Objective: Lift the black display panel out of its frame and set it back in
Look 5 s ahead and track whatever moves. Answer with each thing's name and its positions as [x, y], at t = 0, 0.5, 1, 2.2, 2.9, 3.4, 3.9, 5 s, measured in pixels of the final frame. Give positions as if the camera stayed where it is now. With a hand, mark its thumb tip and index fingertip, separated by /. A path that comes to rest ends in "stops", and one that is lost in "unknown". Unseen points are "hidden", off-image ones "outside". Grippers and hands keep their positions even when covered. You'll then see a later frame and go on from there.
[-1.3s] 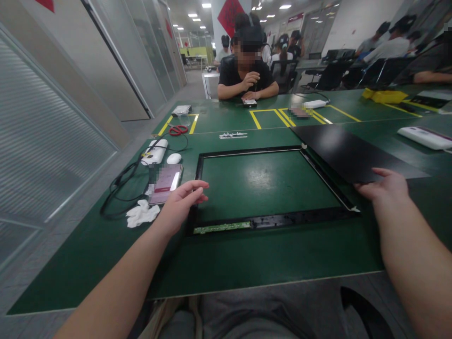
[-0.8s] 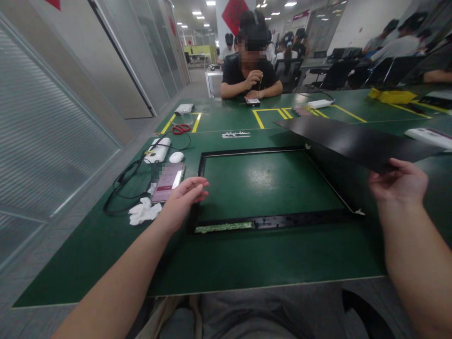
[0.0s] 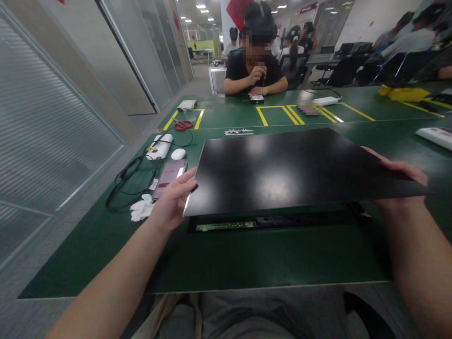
black display panel: [286, 169] [256, 169] [258, 172] [265, 177] [268, 180] stops
left hand: [200, 183]/[205, 171] [187, 177]/[189, 161] [191, 179]/[191, 164] [202, 181]/[199, 169] [208, 188]/[203, 173] [206, 189]/[202, 174] [209, 188]/[211, 173] [214, 195]/[207, 181]
right hand: [377, 163]/[364, 149] [364, 168]/[348, 156] [355, 170]/[352, 166] [349, 170]/[354, 172] [345, 172]/[344, 170] [336, 182]/[328, 176] [339, 186]/[328, 176] [341, 186]/[330, 175]

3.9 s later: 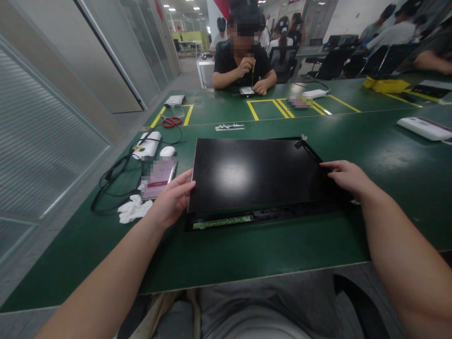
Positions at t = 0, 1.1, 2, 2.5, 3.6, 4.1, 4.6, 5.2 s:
left hand: [199, 185]/[201, 170] [205, 192]/[197, 178] [204, 195]/[200, 184] [202, 195]/[199, 179] [213, 209]/[214, 192] [211, 218]/[215, 191] [210, 215]/[216, 199] [213, 215]/[217, 197]

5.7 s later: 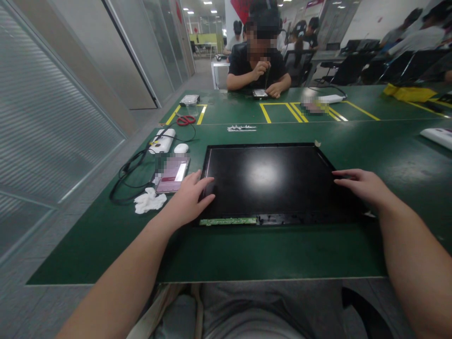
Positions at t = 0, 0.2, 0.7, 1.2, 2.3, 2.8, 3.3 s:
black display panel: [272, 178] [272, 178] [271, 177] [270, 174] [268, 177] [269, 176] [273, 165]
left hand: [213, 196]/[213, 181] [212, 195]/[210, 180] [200, 188]/[207, 174] [203, 179]/[195, 168] [215, 188]/[213, 173] [215, 185]/[211, 166] [214, 183]/[207, 155]
right hand: [334, 180]/[331, 176] [333, 180]/[331, 176] [334, 180]/[331, 177] [333, 180]/[331, 176] [333, 181]/[332, 176] [333, 180]/[331, 176] [339, 169]/[341, 167]

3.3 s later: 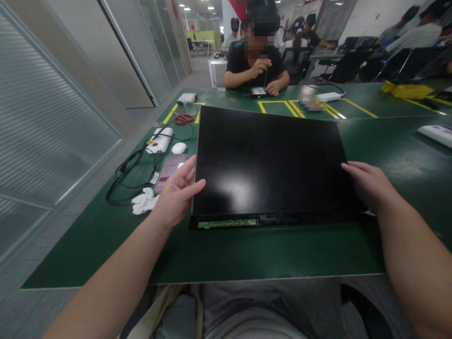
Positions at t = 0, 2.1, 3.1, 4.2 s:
black display panel: [272, 164] [378, 148] [369, 151] [377, 145]
left hand: [212, 182]/[205, 154] [230, 223]/[232, 212] [228, 234]/[235, 219] [228, 213]/[232, 202]
right hand: [338, 167]/[339, 165] [427, 155]/[418, 153] [403, 167]/[400, 158] [413, 163]/[426, 157]

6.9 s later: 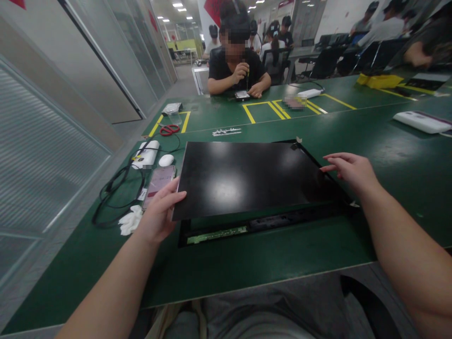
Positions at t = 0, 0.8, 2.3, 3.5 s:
left hand: [192, 195]/[196, 174] [201, 194]/[197, 185] [201, 194]/[195, 181] [199, 196]/[195, 182]

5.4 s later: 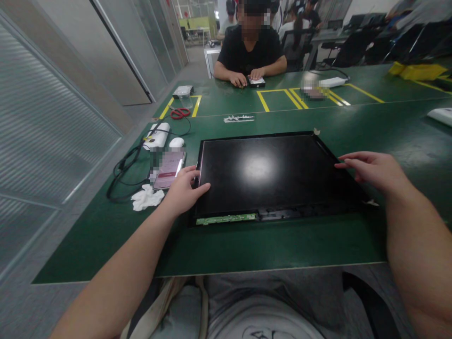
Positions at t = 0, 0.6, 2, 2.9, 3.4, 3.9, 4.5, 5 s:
left hand: [210, 186]/[207, 179] [210, 186]/[205, 179] [201, 184]/[202, 169] [197, 184]/[201, 169] stops

